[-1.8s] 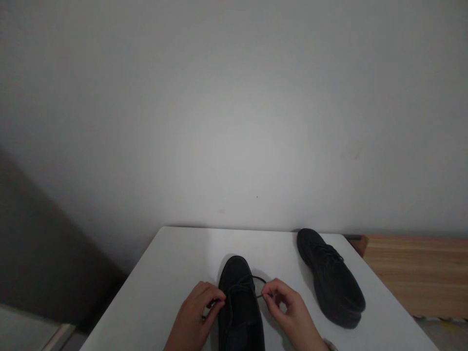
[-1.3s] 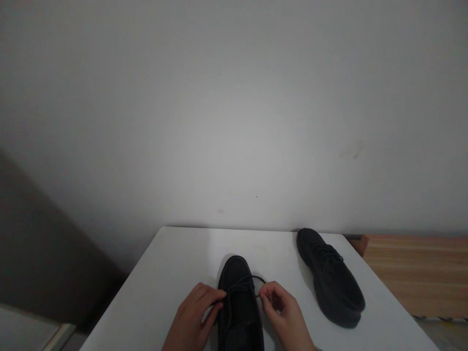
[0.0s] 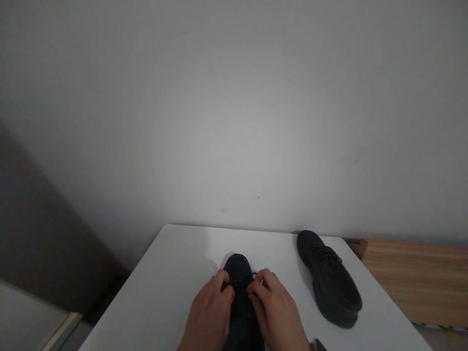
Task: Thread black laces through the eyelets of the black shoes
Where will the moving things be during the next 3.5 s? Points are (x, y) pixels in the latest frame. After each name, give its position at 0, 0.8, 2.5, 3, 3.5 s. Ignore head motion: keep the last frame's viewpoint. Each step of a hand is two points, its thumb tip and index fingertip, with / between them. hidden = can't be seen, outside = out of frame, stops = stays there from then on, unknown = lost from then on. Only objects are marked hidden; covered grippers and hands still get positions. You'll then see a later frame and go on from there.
black shoelace: (242, 282) (242, 295) (242, 289) stops
left hand: (225, 295)/(236, 300) (213, 281)/(213, 288) (199, 289)/(198, 309) (228, 296)/(230, 299) (226, 297)/(228, 302)
right hand: (256, 292)/(247, 298) (279, 280)/(279, 285) (279, 305)/(277, 307) (258, 288)/(256, 295) (258, 289)/(259, 297)

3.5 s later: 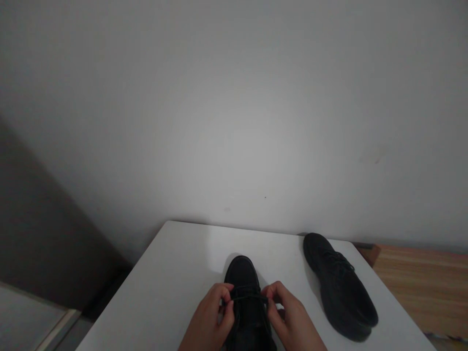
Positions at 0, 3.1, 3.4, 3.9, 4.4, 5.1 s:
black shoelace: (248, 295) (258, 337) (248, 309) (244, 290) (244, 289) (247, 293)
left hand: (229, 303)/(231, 308) (262, 350)/outside (252, 305)/(255, 316) (185, 265)/(185, 257) (174, 255)/(170, 268) (222, 308)/(224, 312)
right hand: (264, 296)/(265, 304) (269, 345)/(254, 325) (266, 299)/(261, 305) (318, 269)/(313, 264) (283, 293)/(281, 292) (270, 307)/(263, 311)

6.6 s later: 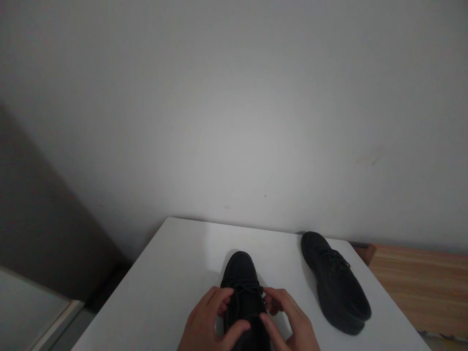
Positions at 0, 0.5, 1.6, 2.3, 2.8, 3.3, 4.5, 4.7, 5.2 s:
left hand: (240, 322)/(237, 297) (224, 301)/(229, 297) (224, 309)/(235, 308) (211, 290)/(220, 297) (232, 290)/(235, 285) (231, 297)/(233, 296) (235, 331)/outside (227, 321)/outside (226, 331)/outside
right hand: (265, 312)/(261, 293) (273, 302)/(269, 289) (268, 304)/(262, 299) (297, 302)/(286, 305) (267, 290)/(261, 286) (264, 297)/(262, 290) unknown

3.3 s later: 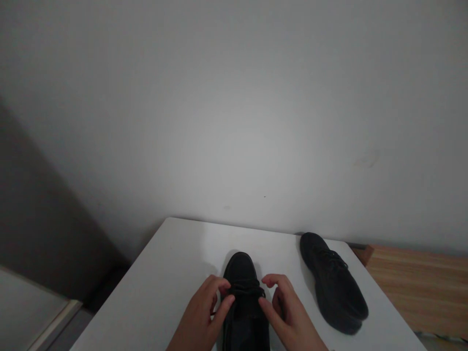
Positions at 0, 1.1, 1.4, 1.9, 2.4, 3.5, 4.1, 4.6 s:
black shoelace: (246, 289) (246, 292) (245, 293) (246, 293) (250, 312) (246, 289) (249, 293) (250, 293)
left hand: (231, 296)/(233, 296) (235, 329)/outside (228, 319)/outside (227, 329)/(222, 349) (252, 308)/(262, 311) (212, 267)/(214, 272) (231, 310)/(235, 316) (230, 310)/(244, 305)

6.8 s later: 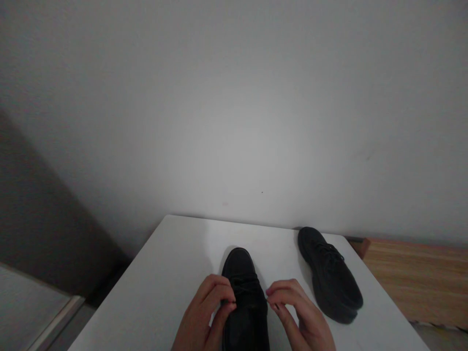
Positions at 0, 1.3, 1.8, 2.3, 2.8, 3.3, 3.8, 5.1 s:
black shoelace: (247, 287) hidden hidden (251, 303) (245, 298) (252, 314) (251, 306) (258, 308)
left hand: (230, 300)/(235, 310) (244, 332)/(250, 308) (253, 334)/(262, 327) (240, 308)/(248, 316) (254, 307)/(258, 327) (249, 320)/(252, 320) (249, 314)/(255, 316) (255, 306)/(251, 299)

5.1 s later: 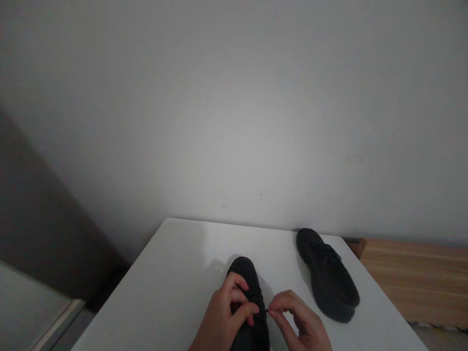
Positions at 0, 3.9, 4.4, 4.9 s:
black leather shoe: (248, 305) (245, 296) stops
black shoelace: (258, 306) (246, 300) (245, 305) (250, 302)
right hand: (272, 309)/(271, 317) (263, 307)/(257, 309) (261, 322)/(262, 283) (257, 329)/(252, 289)

